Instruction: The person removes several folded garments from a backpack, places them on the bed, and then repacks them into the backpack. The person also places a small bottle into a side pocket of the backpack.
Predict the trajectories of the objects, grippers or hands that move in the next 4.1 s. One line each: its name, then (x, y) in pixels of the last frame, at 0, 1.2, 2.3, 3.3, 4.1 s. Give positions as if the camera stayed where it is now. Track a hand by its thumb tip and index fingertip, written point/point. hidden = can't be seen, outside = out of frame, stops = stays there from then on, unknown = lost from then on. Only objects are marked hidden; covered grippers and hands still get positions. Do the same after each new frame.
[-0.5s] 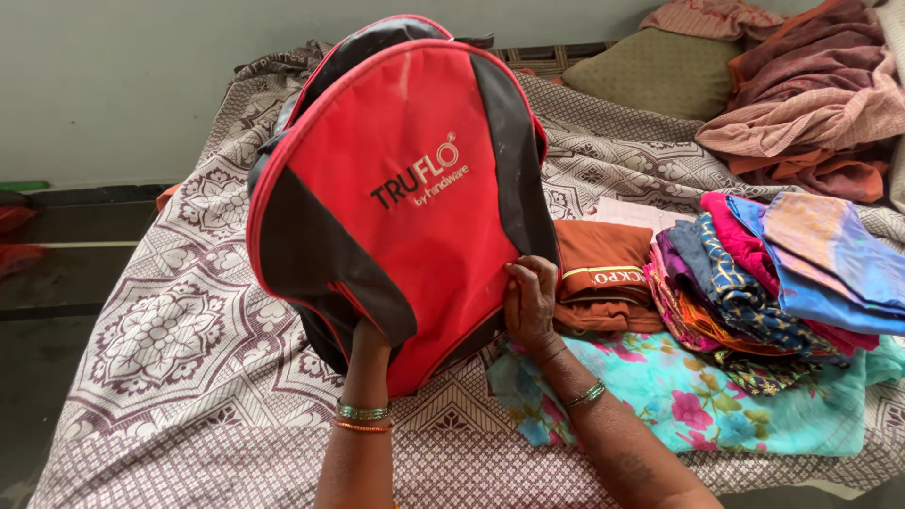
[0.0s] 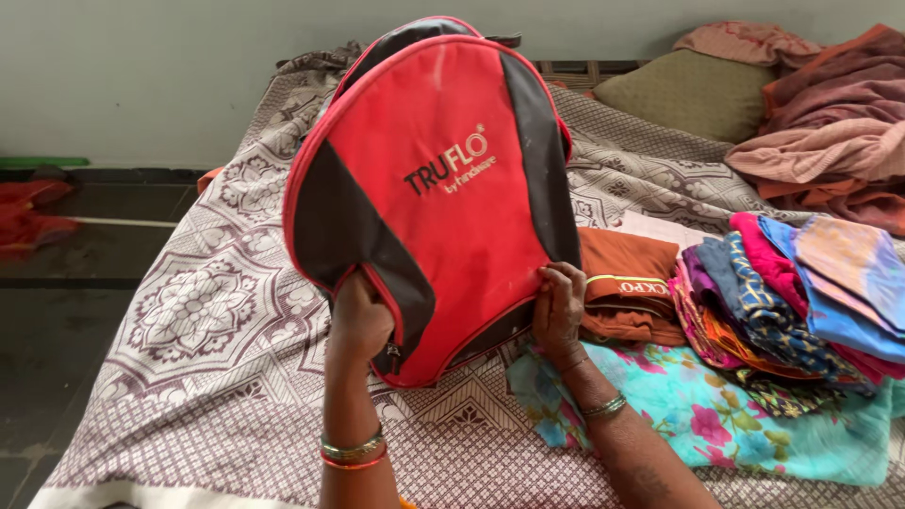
red and black backpack: (431, 205) (435, 204) (435, 204) (411, 217) (395, 210)
small white bottle with orange cap: hidden (385, 325) (379, 347) (618, 271) (659, 279)
left hand: (384, 297)/(385, 284) (399, 336)/(405, 319) (307, 358)/(384, 318) (403, 289)/(403, 296) (394, 305)/(393, 308)
right hand: (549, 284)/(543, 269) (466, 332)/(464, 327) (393, 379)/(415, 338) (582, 289)/(606, 269) (640, 299)/(655, 268)

